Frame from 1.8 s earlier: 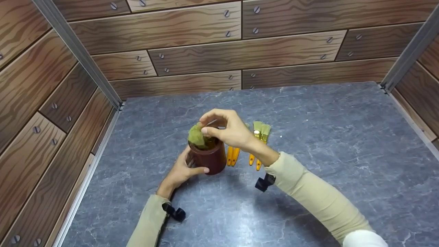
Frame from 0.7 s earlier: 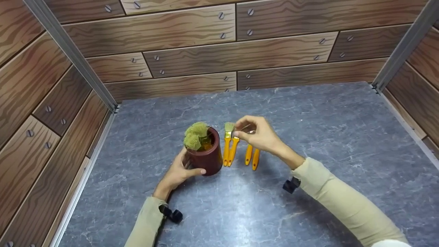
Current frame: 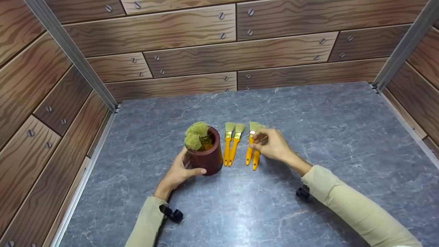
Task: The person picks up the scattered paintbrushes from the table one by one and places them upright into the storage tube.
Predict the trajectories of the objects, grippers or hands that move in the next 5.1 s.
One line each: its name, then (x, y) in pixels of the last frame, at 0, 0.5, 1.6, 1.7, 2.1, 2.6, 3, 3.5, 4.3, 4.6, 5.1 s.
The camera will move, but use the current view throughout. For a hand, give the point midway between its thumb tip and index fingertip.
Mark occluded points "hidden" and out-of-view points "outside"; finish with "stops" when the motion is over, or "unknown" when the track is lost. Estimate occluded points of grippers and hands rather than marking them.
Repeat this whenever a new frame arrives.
orange-handled paintbrush: (259, 149) (259, 146) (262, 137) (262, 132) (249, 119) (225, 112) (207, 116) (200, 123) hidden hidden hidden
right hand: (257, 146) (262, 153) (267, 144) (266, 140) (253, 130) (232, 123) (217, 125) (210, 130) (226, 131) (237, 133) (249, 144)

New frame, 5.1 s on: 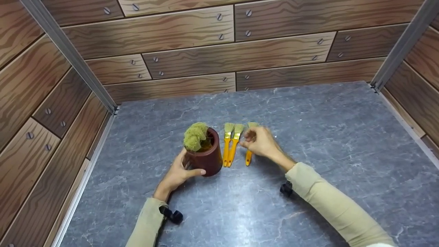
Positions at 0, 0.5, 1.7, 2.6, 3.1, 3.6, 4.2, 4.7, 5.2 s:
orange-handled paintbrush: (250, 145) (250, 143) (247, 124) (217, 115) (205, 120) (205, 140) stops
right hand: (248, 144) (255, 149) (252, 135) (225, 128) (213, 132) (211, 134) (227, 132) (237, 147) (240, 150)

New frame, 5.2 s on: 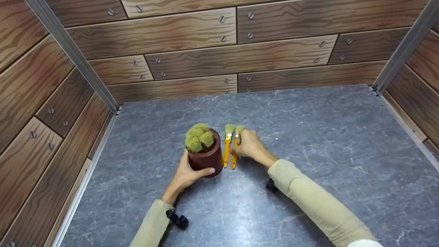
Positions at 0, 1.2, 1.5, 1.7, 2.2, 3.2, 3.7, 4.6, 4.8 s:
orange-handled paintbrush: (236, 146) (239, 121) (232, 112) (226, 107) (213, 105) hidden hidden hidden hidden
right hand: (241, 152) (243, 132) (235, 125) (230, 121) (219, 118) (219, 119) (226, 126) (233, 152) (233, 152)

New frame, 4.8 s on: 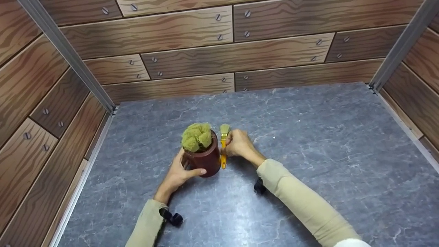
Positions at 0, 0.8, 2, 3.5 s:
orange-handled paintbrush: (224, 145) (226, 136) (206, 126) (200, 143)
right hand: (231, 152) (232, 144) (213, 136) (208, 134)

